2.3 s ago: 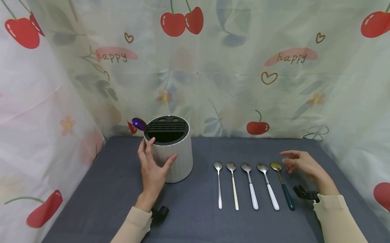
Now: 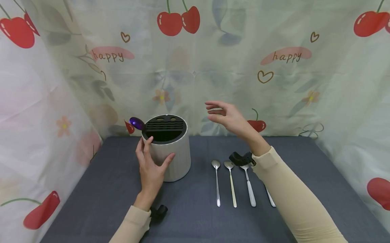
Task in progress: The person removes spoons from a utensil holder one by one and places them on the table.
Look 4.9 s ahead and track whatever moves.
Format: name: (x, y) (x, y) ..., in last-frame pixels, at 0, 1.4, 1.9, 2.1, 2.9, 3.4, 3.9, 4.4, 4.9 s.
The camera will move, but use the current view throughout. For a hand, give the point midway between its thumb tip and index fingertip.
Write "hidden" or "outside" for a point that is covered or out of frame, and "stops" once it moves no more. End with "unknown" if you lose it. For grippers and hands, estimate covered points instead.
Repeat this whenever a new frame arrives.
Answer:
purple metallic spoon: (138, 124) (138, 124) (138, 124) (136, 123) (147, 122) (162, 122) (168, 122) (187, 115) (208, 118)
right hand: (206, 110) (152, 114) (138, 119) (136, 121) (146, 122) (159, 119) (166, 117) (189, 109) (216, 108)

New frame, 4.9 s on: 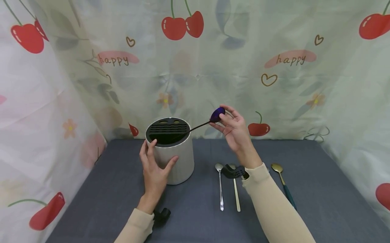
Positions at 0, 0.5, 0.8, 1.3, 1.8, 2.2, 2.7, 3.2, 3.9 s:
purple metallic spoon: (211, 121) (226, 121) (236, 122) (252, 139) (267, 148) (274, 152) (288, 163) (296, 176) (296, 179)
right hand: (220, 110) (245, 110) (254, 109) (261, 116) (267, 125) (269, 130) (276, 138) (280, 150) (282, 155)

